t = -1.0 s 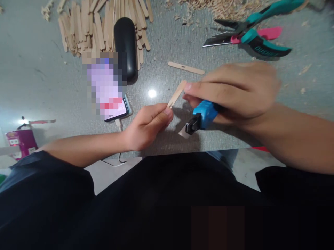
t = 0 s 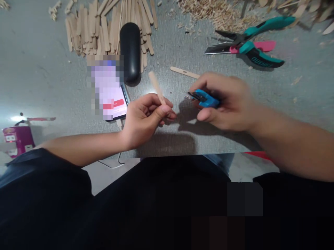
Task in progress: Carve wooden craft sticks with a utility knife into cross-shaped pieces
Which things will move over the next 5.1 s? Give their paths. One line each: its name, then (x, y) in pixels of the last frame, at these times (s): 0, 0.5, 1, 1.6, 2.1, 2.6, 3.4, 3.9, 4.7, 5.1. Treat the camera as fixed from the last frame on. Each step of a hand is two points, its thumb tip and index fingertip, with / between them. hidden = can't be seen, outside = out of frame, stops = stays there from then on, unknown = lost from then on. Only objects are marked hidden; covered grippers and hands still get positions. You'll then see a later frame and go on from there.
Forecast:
blue utility knife: (207, 99) (201, 100) (201, 102) (202, 103) (203, 105) (205, 99) (203, 97) (204, 83) (212, 79) (212, 79)
wooden craft stick: (159, 94) (172, 92) (174, 94) (177, 96) (177, 97) (174, 94) (176, 96) (166, 86) (165, 84) (161, 83)
teal-handled pliers: (244, 40) (244, 40) (244, 40) (244, 40) (244, 40) (244, 40) (244, 40) (244, 40) (250, 33) (251, 33)
left hand: (175, 102)/(170, 109) (178, 101)/(168, 111) (179, 105)/(169, 116) (175, 101)/(170, 115) (184, 106)/(167, 118) (175, 101)/(168, 113) (175, 103)/(168, 116) (172, 92)/(162, 107) (172, 93)/(160, 110) (163, 95)/(152, 110)
right hand: (189, 122)/(193, 105) (186, 117)/(208, 107) (188, 121)/(207, 109) (190, 120)/(210, 109) (189, 121)/(211, 111) (192, 111)/(214, 107) (182, 106)/(203, 105) (181, 93)/(199, 79) (219, 64)/(240, 20) (231, 45)/(237, 41)

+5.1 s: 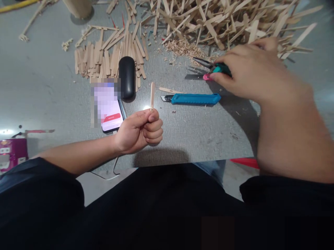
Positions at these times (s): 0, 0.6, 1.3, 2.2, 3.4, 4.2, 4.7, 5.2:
wooden craft stick: (152, 101) (154, 101) (155, 102) (161, 105) (157, 103) (147, 99) (151, 99) (154, 99)
slotted wooden craft stick: (171, 91) (171, 91) (171, 91) (171, 91) (171, 91) (171, 91) (171, 91) (181, 79)
teal-handled pliers: (217, 67) (215, 71) (181, 105) (188, 98) (180, 105) (211, 70) (202, 77) (202, 77)
pink-handled knife: (207, 76) (206, 77) (211, 82) stops
left hand: (155, 110)/(146, 122) (155, 110)/(148, 121) (157, 113)/(151, 123) (160, 113)/(156, 122) (163, 110)/(156, 116) (156, 107)/(149, 120) (159, 105)/(158, 117) (162, 105)/(161, 116)
right hand: (206, 74)/(212, 70) (197, 81)/(204, 66) (178, 103)/(181, 101) (181, 100)/(183, 94) (175, 108)/(179, 102) (195, 80)/(203, 66) (182, 91)/(182, 95) (190, 87)/(190, 89)

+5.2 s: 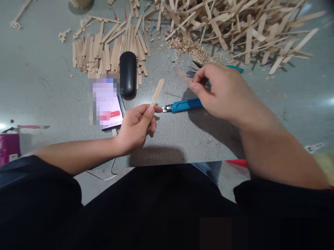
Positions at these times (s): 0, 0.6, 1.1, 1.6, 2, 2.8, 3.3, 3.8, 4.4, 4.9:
wooden craft stick: (156, 97) (158, 99) (167, 107) (166, 106) (161, 99) (153, 94) (160, 105) (161, 106) (164, 105) (169, 86)
slotted wooden craft stick: (185, 78) (165, 109) (163, 112) (162, 110) (164, 109) (168, 104) (165, 114) (159, 114) (164, 109) (170, 86)
left hand: (164, 104)/(162, 115) (162, 108)/(159, 124) (161, 119)/(161, 130) (163, 115)/(165, 125) (167, 111)/(153, 119) (161, 103)/(150, 116) (173, 119)/(149, 134) (175, 121)/(151, 134) (167, 117)/(167, 119) (172, 135)/(166, 132)
right hand: (192, 87)/(191, 89) (178, 121)/(175, 125) (173, 124)/(170, 127) (170, 121)/(168, 122) (175, 116)/(175, 122) (183, 115)/(182, 117) (177, 119)/(177, 123) (173, 124)/(171, 131) (175, 116)/(177, 120) (176, 95)/(175, 97)

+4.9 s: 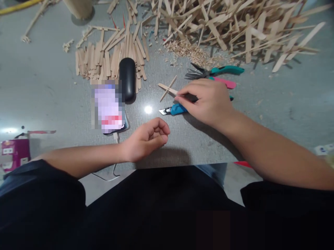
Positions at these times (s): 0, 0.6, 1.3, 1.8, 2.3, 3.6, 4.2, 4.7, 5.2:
blue utility knife: (180, 109) (180, 109) (182, 94) (209, 71) (245, 30) (218, 49) (206, 78) (202, 88) (188, 103)
wooden craft stick: hidden hidden hidden hidden (188, 141) (147, 98) (179, 128) (175, 131) (165, 122)
left hand: (171, 138)/(165, 135) (172, 152)/(172, 154) (98, 46)/(96, 43) (104, 33)/(96, 33) (174, 140)/(175, 140) (135, 104)/(138, 107) (166, 128)/(166, 131) (162, 131)/(165, 130) (162, 127)/(168, 110)
right hand: (175, 98)/(174, 100) (192, 91)/(185, 96) (178, 104)/(186, 103) (206, 67)/(205, 64) (246, 20)/(248, 23) (212, 51)/(229, 47) (231, 57)/(203, 84) (199, 83)/(192, 94) (175, 108)/(174, 109)

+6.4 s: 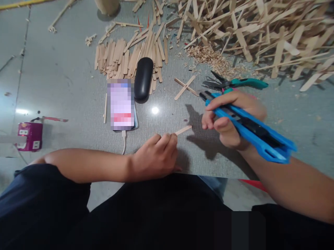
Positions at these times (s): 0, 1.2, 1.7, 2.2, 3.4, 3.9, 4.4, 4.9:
blue utility knife: (245, 127) (210, 147) (213, 147) (212, 147) (231, 145) (226, 150) (226, 148) (223, 153)
left hand: (185, 169)/(171, 145) (177, 159)/(180, 142) (175, 159)/(183, 146) (179, 161)/(179, 146) (182, 163)/(177, 144) (181, 164)/(178, 143) (186, 163)/(177, 139) (174, 146)/(179, 136)
right hand: (204, 122)/(205, 109) (182, 142)/(181, 132) (184, 143)/(181, 131) (184, 145)/(181, 129) (188, 133)/(185, 126) (188, 135)/(186, 133) (188, 134)/(187, 136) unknown

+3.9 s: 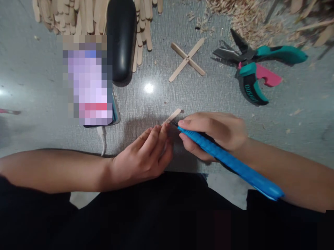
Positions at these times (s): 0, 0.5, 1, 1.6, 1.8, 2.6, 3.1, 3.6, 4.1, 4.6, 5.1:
blue utility knife: (230, 161) (229, 160) (224, 164) (218, 169) (219, 170) (219, 174) (214, 154) (271, 154) (237, 163) (223, 167) (216, 172)
wooden craft stick: (170, 119) (170, 119) (170, 120) (171, 120) (171, 121) (172, 121) (168, 121) (174, 130) (172, 124) stops
left hand: (170, 162)/(169, 139) (175, 163)/(168, 134) (163, 144)/(169, 131) (166, 146)/(169, 131) (168, 148)/(169, 131) (169, 149)/(168, 132) (177, 168)/(168, 137) (172, 161)/(176, 136) (169, 168)/(184, 135) (167, 168)/(184, 134) (168, 170)/(187, 130)

